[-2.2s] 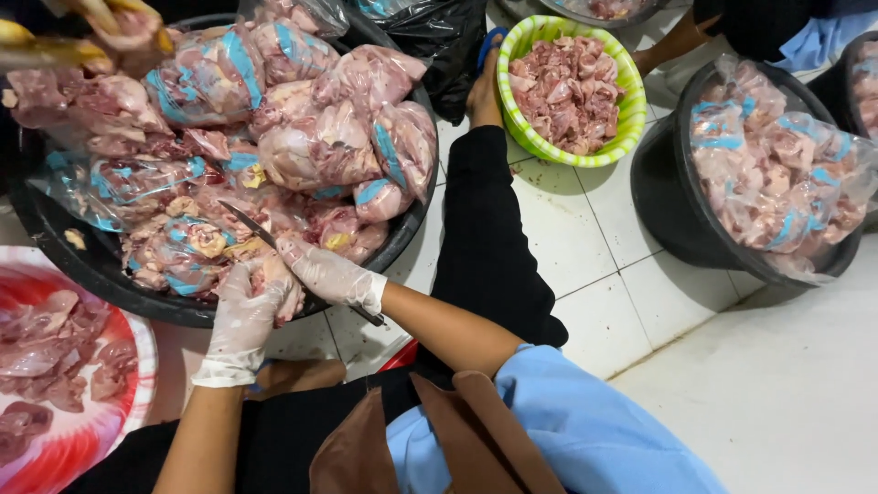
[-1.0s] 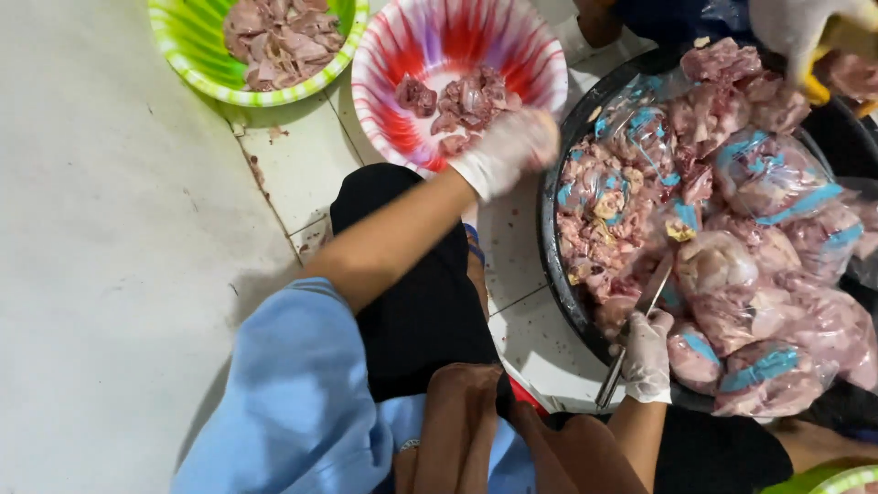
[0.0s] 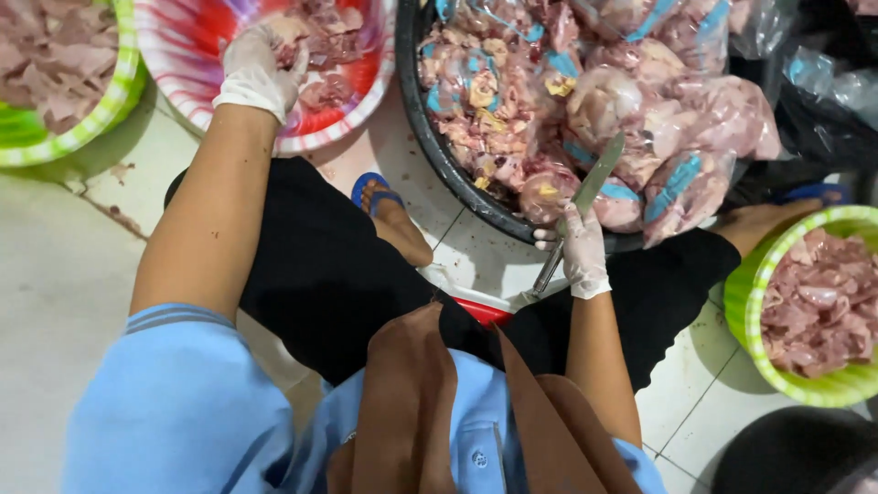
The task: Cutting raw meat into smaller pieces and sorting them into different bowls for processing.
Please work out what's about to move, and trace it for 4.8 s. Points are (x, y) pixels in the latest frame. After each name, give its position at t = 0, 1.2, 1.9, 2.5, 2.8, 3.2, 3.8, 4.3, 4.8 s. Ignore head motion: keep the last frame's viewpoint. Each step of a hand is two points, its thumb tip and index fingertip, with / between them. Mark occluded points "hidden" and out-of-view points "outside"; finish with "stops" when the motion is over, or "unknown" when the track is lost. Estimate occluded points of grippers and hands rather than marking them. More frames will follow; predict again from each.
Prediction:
kitchen knife: (582, 206) (559, 195) (516, 170) (519, 169) (498, 177) (534, 162) (545, 189) (546, 174) (627, 187)
chicken piece with pale skin: (285, 41) (405, 102) (478, 188) (475, 178) (465, 176) (477, 168) (428, 105) (316, 49) hidden
left hand: (301, 50)/(283, 52) (385, 124)/(402, 88) (458, 188)/(491, 177) (461, 179)/(491, 159) (463, 183)/(465, 159) (475, 173)/(465, 155) (442, 121)/(438, 106) (382, 99)/(392, 88) outside
right hand: (567, 202)/(562, 197) (546, 193)/(535, 203) (523, 160)/(513, 172) (531, 173)/(508, 194) (503, 172)/(484, 184) (547, 159)/(506, 198) (568, 169)/(526, 194) (563, 159)/(529, 198) (641, 182)/(605, 193)

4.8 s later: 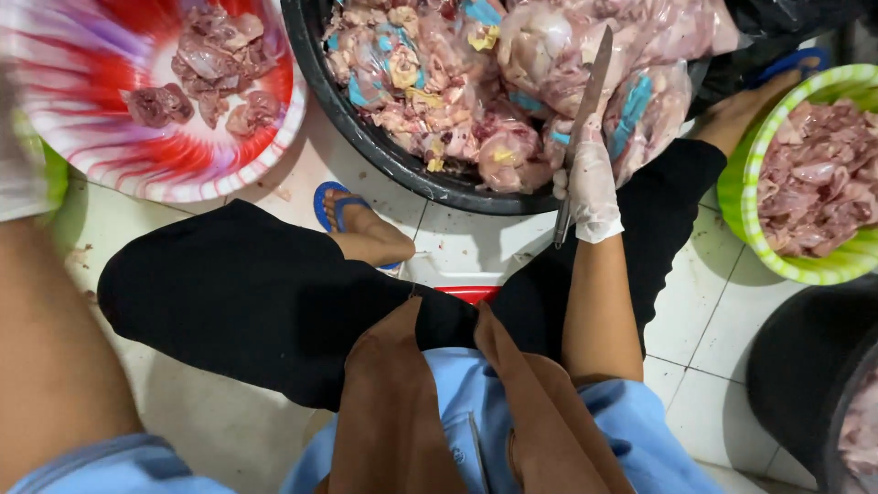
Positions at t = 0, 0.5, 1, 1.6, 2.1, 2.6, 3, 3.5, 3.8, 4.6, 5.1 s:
kitchen knife: (582, 130) (625, 126) (711, 143) (595, 152) (543, 120) (474, 75) (548, 112) (560, 132) (563, 128) (674, 67) (593, 89)
clear plastic chicken bag with blue print: (512, 155) (510, 131) (508, 148) (526, 139) (432, 54) (403, 51) (483, 122) (494, 145) (500, 141) (543, 116) (518, 117)
left hand: (66, 36)/(62, 34) (519, 168)/(517, 148) (481, 163)/(474, 153) (472, 139)/(484, 136) (363, 49)/(355, 38) (386, 119)/(362, 46) (450, 127)/(448, 140) (473, 132)/(472, 147) (501, 164)/(475, 140) (526, 116)/(523, 102) (517, 134)/(524, 76)
right hand: (594, 122)/(562, 143) (611, 145)/(620, 135) (692, 152)/(702, 146) (565, 163)/(570, 145) (505, 135)/(517, 104) (437, 106)/(471, 51) (506, 119)/(527, 105) (524, 131)/(557, 127) (541, 124)/(550, 130) (627, 66)/(642, 59) (551, 100)/(549, 93)

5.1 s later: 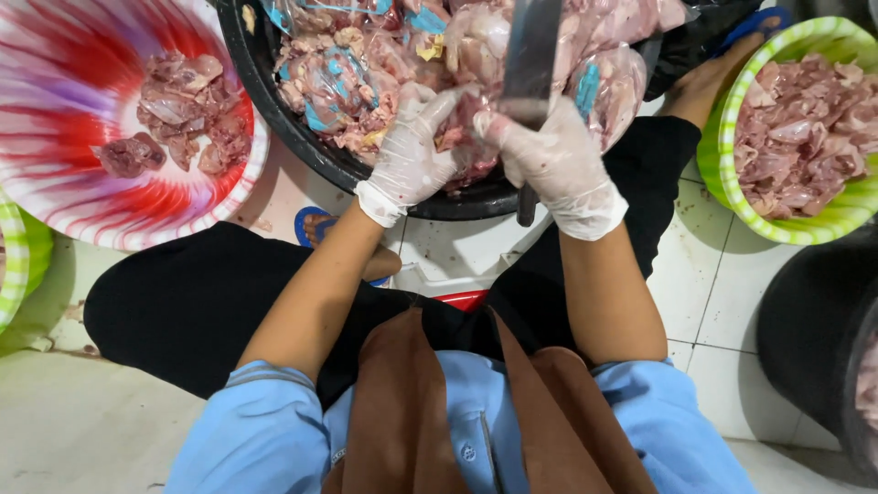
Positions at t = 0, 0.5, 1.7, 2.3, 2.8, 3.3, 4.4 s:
kitchen knife: (527, 96) (483, 92) hidden outside (502, 91) (489, 112) (431, 99)
clear plastic chicken bag with blue print: (464, 130) (424, 75) outside outside stops
raw chicken piece: hidden hidden (433, 135) (435, 133) (438, 131) (446, 136) (423, 154)
left hand: (471, 145)/(467, 88) (414, 88)/(406, 96) (467, 190)/(456, 141) (466, 166)/(459, 135) (461, 94)/(450, 96) (454, 165)/(451, 126) (440, 124)/(436, 113)
right hand: (482, 113)/(488, 104) (439, 128)/(475, 87) outside outside (514, 126)/(514, 101) (445, 120)/(456, 115) (428, 118)/(429, 112)

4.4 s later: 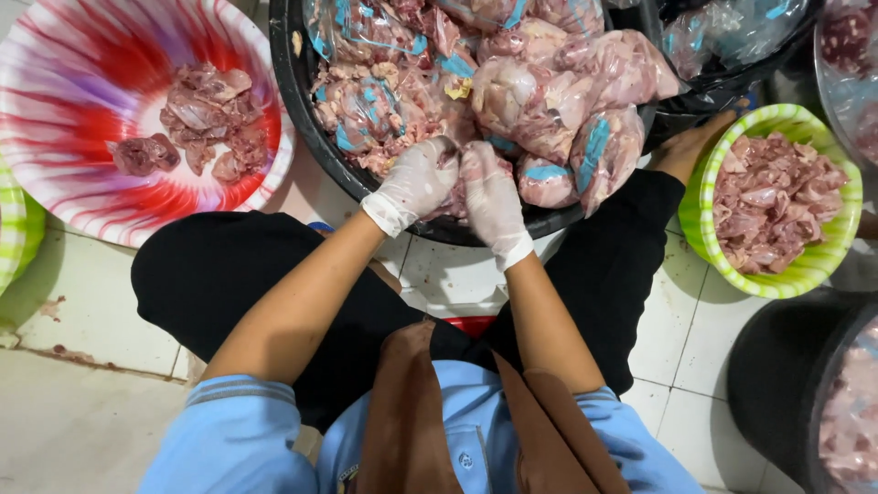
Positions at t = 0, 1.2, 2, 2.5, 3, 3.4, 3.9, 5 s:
kitchen knife: (469, 137) (506, 175) (503, 155) (514, 169) (473, 178) (499, 156) (518, 165) (482, 183)
raw chicken piece: (454, 185) (474, 182) (475, 173) (456, 200) (417, 202) (425, 186) (413, 183) (210, 105)
left hand: (470, 160)/(465, 150) (466, 183)/(471, 174) (478, 182)/(475, 162) (469, 170)/(470, 164) (466, 179)/(466, 171) (467, 175)/(470, 165) (427, 150)/(434, 144) (390, 158)/(394, 152)
right hand: (467, 153)/(464, 148) (530, 137)/(490, 175) (520, 143)/(496, 158) (530, 149)/(489, 182) (464, 194)/(468, 165) (478, 181)/(486, 163) (503, 172)/(524, 134) (489, 197)/(486, 187)

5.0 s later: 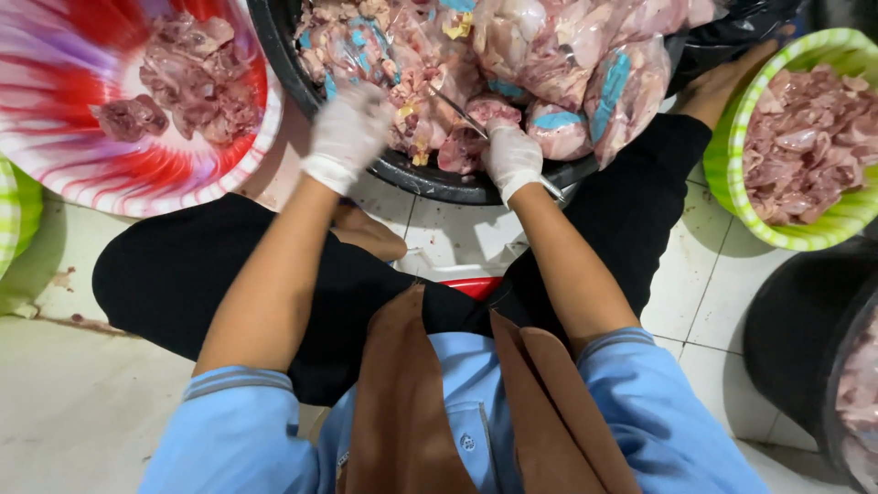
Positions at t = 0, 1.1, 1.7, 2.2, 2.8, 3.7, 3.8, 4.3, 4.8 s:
kitchen knife: (487, 136) (549, 118) (547, 104) (549, 98) (474, 108) (530, 104) (529, 102) (492, 104) (573, 100)
raw chicken piece: (466, 144) (490, 131) (474, 103) (481, 117) (462, 112) (464, 125) (471, 126) (445, 139) (172, 67)
left hand: (384, 110)/(388, 104) (470, 145)/(470, 116) (457, 124)/(486, 77) (480, 142)/(496, 77) (478, 111)/(473, 68) (464, 107)/(472, 90) (471, 118)/(474, 85) (435, 124)/(438, 110) (246, 57)/(234, 24)
right hand: (495, 151)/(492, 140) (527, 127)/(529, 128) (499, 99)/(514, 84) (514, 87)/(518, 96) (480, 118)/(476, 110) (488, 108)/(501, 123) (490, 108)/(495, 120) (456, 114)/(466, 108) (549, 105)/(549, 117)

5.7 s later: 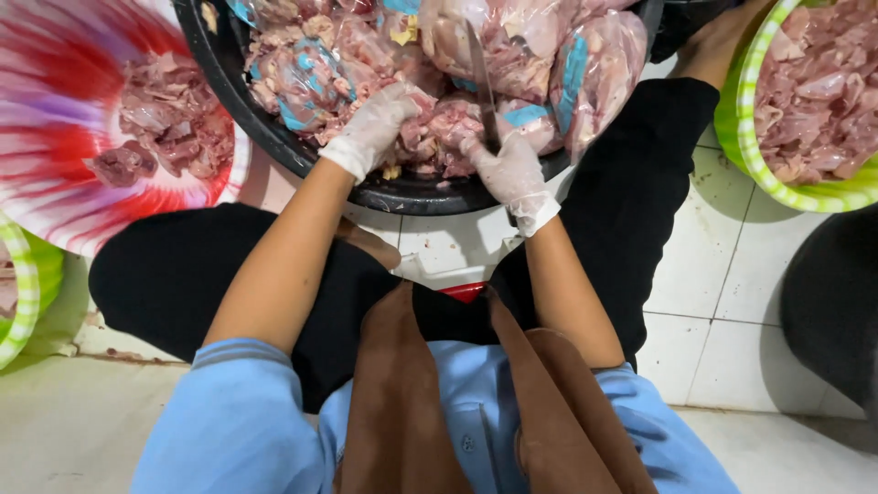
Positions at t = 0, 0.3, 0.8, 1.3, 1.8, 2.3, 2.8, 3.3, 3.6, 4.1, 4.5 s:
kitchen knife: (490, 123) (438, 135) (461, 114) (426, 124) (398, 130) (373, 152) (405, 119) (425, 136) (426, 133) (455, 132) (406, 145)
raw chicken piece with bone: (423, 123) (382, 105) (361, 161) (375, 169) (375, 175) (366, 183) (391, 166) (391, 175) (401, 176) (412, 159) (376, 173)
left hand: (418, 113)/(422, 109) (376, 126)/(389, 96) (358, 125)/(356, 125) (396, 154)/(396, 143) (398, 169)/(396, 167) (394, 177)/(396, 169) (417, 147)/(415, 137) (407, 166)/(407, 148) (425, 146)/(428, 144) (413, 193)/(408, 179) (386, 188)/(378, 182)
right hand: (464, 140)/(475, 116) (409, 146)/(405, 135) (411, 134)/(417, 116) (411, 139)/(411, 88) (392, 129)/(388, 124) (376, 163)/(376, 108) (396, 121)/(400, 93) (427, 110)/(402, 129) (427, 119)/(427, 127) (417, 149)/(428, 137) (372, 159)/(384, 152)

